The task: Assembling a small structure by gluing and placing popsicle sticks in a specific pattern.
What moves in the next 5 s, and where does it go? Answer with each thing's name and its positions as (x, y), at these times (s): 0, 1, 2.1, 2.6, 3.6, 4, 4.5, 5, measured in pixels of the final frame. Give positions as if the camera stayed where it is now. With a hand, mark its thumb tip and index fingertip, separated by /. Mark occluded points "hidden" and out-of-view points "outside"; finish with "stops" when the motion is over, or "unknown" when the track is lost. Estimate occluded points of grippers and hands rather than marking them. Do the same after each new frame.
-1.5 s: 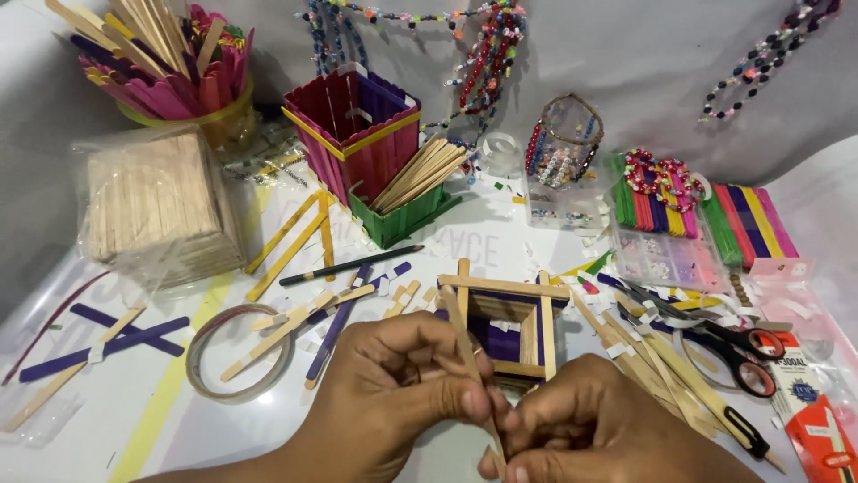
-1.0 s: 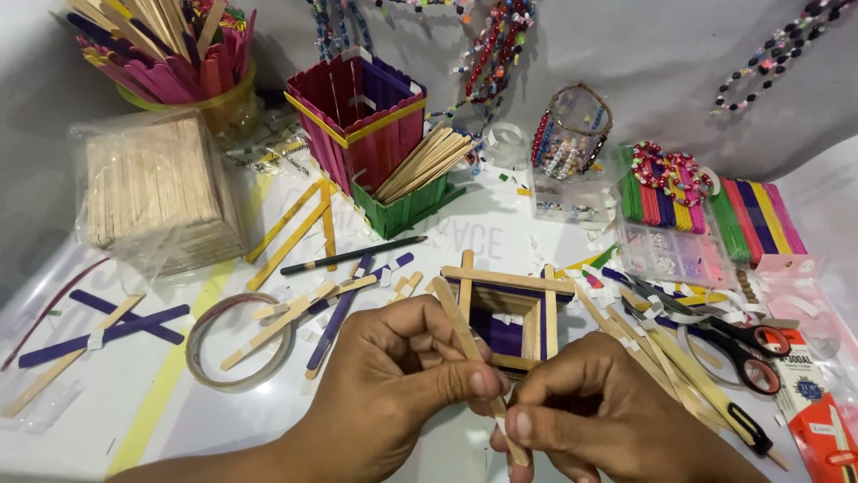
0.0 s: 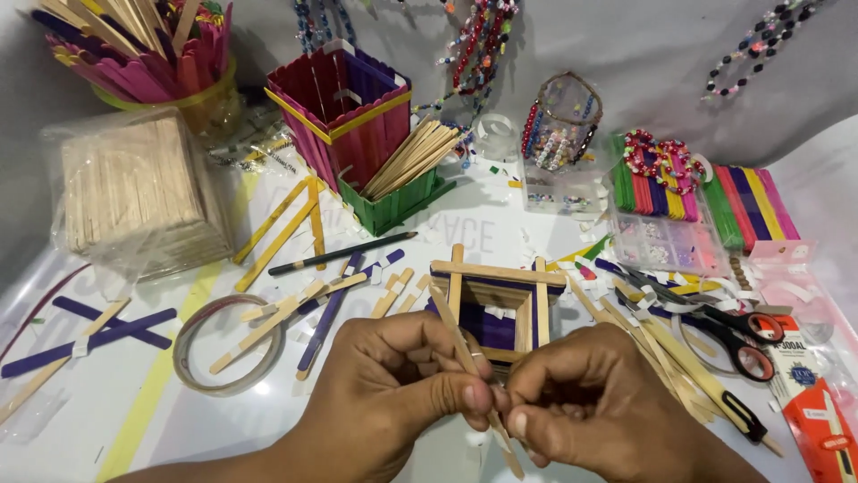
plain wooden popsicle stick: (476, 381) (484, 400) (473, 374) (520, 443) (501, 440) (501, 441) (497, 441) (479, 444)
left hand: (491, 393)/(484, 380) (496, 420)/(479, 406) (494, 406)/(470, 375) (512, 472)/(531, 414) (518, 445)/(512, 433) (506, 438)/(506, 430) (503, 428)/(510, 437) (489, 433)/(503, 424)
right hand: (508, 421)/(515, 437) (504, 428)/(527, 440) (576, 380)/(564, 351) (556, 419)/(538, 417) (554, 415)/(533, 411) (553, 421)/(525, 415) (565, 454)/(525, 428) (530, 456)/(527, 410)

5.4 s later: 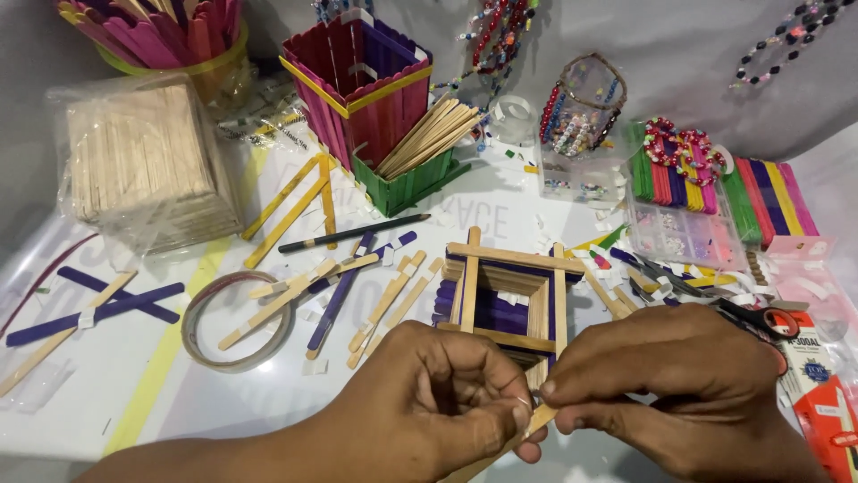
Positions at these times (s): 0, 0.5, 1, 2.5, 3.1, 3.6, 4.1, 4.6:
plain wooden popsicle stick: (493, 449) (500, 427) (473, 385) (464, 449) (451, 458) (460, 451) (473, 452) (474, 454)
yellow and black utility knife: (742, 376) (742, 376) (742, 376) (717, 362) (747, 356) (632, 477) (613, 415) (583, 421)
left hand: (531, 414)/(526, 425) (514, 424)/(516, 411) (488, 372)/(485, 374) (510, 432)/(506, 435) (494, 442)/(499, 443) (495, 446)/(500, 439) (500, 459)/(508, 445) (502, 464)/(507, 448)
right hand: (547, 422)/(550, 394) (555, 410)/(555, 382) (711, 293)/(695, 284) (697, 348)/(694, 339) (726, 321)/(695, 313) (626, 475)/(580, 439) (571, 429)/(558, 412) (574, 444)/(543, 421)

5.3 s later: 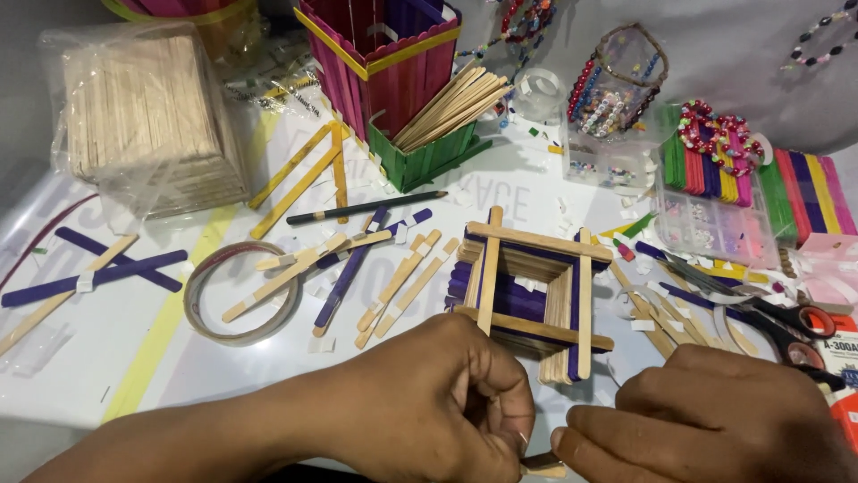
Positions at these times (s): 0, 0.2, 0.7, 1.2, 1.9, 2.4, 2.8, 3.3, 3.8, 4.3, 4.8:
plain wooden popsicle stick: (493, 464) (492, 466) (506, 460) (535, 452) (538, 376) (542, 376) (542, 373) (536, 365) (535, 366) (513, 374) (512, 378)
yellow and black utility knife: (623, 449) (621, 451) (638, 445) (665, 439) (658, 405) (664, 413) (652, 410) (640, 412) (621, 427) (590, 425) (591, 422)
left hand: (507, 456)/(511, 461) (502, 453)/(504, 463) (495, 471)/(523, 464) (545, 471)/(585, 416) (544, 365)/(533, 346) (548, 369)/(532, 359) (543, 355)/(549, 349) (537, 356)/(544, 344) (538, 359)/(543, 343) (498, 363)/(468, 370) (493, 363)/(474, 369)
right hand: (565, 430)/(586, 442) (554, 425)/(588, 440) (622, 457)/(581, 426) (625, 445)/(607, 412) (596, 378)/(590, 330) (582, 374)/(582, 338) (573, 373)/(572, 342) (580, 367)/(572, 338) (572, 368)/(563, 354) (534, 364)/(540, 361) (522, 363)/(550, 360)

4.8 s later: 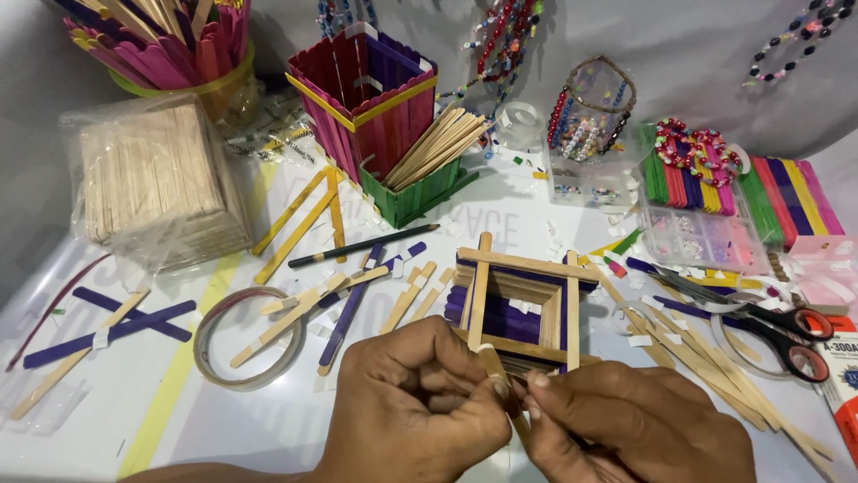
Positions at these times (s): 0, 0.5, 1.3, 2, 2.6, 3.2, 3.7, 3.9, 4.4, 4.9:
plain wooden popsicle stick: (509, 402) (510, 396) (518, 397) (514, 407) (521, 410) (527, 407) (530, 407) (531, 411) (549, 433) (555, 459)
yellow and black utility knife: (583, 440) (579, 439) (589, 430) (580, 432) (591, 433) (601, 429) (690, 379) (797, 331) (810, 382) (810, 382)
left hand: (492, 389)/(473, 396) (503, 383)/(470, 398) (511, 378)/(484, 395) (498, 400)/(474, 396) (512, 379)/(484, 392) (516, 377)/(499, 384) (521, 377)/(505, 381) (527, 382)/(515, 389) (547, 421)/(545, 418) (558, 454)/(563, 450)
right hand: (516, 387)/(540, 383) (529, 389)/(538, 378) (525, 382)/(537, 380) (514, 388)/(531, 392) (533, 392)/(535, 376) (540, 383)/(544, 369) (621, 314)/(608, 285) (742, 238)/(740, 206) (709, 236)/(703, 219) (573, 398)/(588, 426)

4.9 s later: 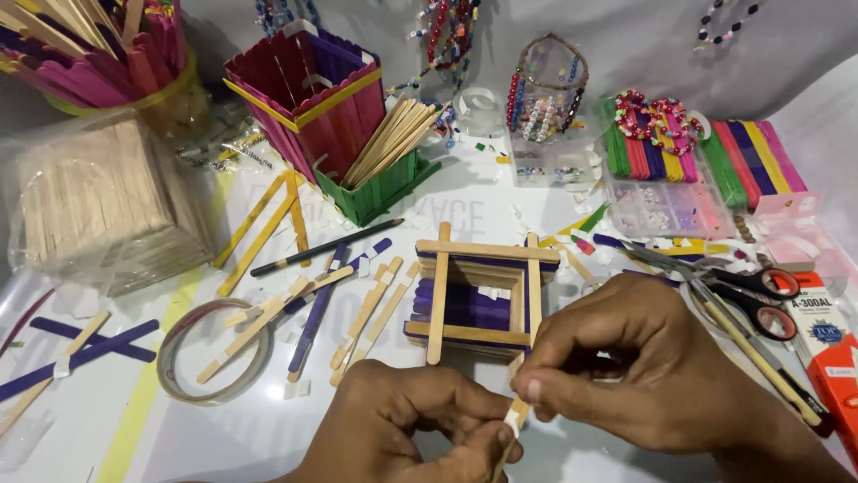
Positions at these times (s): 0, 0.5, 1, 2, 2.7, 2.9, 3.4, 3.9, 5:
plain wooden popsicle stick: (501, 443) (462, 419) (466, 420) (468, 416) (454, 423) (452, 418) (456, 395) (457, 405) (484, 437)
left hand: (505, 438)/(514, 433) (485, 409)/(479, 409) (490, 420)/(499, 401) (484, 425)/(501, 407) (501, 398)/(482, 405) (490, 400)/(491, 396) (491, 385)/(482, 389) (477, 401)/(471, 389) (465, 430)/(477, 440)
right hand: (513, 381)/(533, 407) (496, 360)/(535, 400) (500, 361)/(548, 407) (496, 360)/(549, 405) (499, 382)/(525, 421) (502, 384)/(524, 414) (503, 369)/(530, 405) (506, 362)/(535, 398) (500, 381)/(517, 419)

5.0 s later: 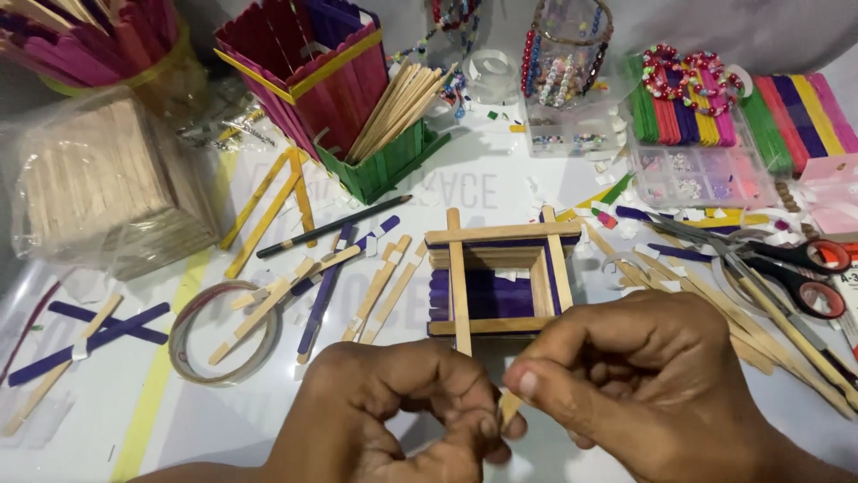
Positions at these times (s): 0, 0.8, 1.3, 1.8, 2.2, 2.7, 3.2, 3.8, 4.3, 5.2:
plain wooden popsicle stick: (493, 432) (510, 457) (516, 380) (521, 325) (518, 321) (521, 328) (519, 323) stops
left hand: (472, 425)/(485, 436) (495, 402)/(513, 424) (480, 444)/(424, 460) (441, 433)/(431, 352) (438, 364)/(439, 349) (424, 353)/(440, 323) (413, 356)/(447, 326) (406, 343)/(440, 322) (418, 334)/(434, 317) (421, 365)/(468, 312)
right hand: (510, 371)/(530, 412) (536, 389)/(545, 410) outside (622, 309)/(606, 285) (601, 306)/(588, 279) (601, 328)/(595, 319) (595, 328)/(597, 318) (598, 325)/(590, 318) (597, 317)/(598, 327) (589, 322)/(600, 335)

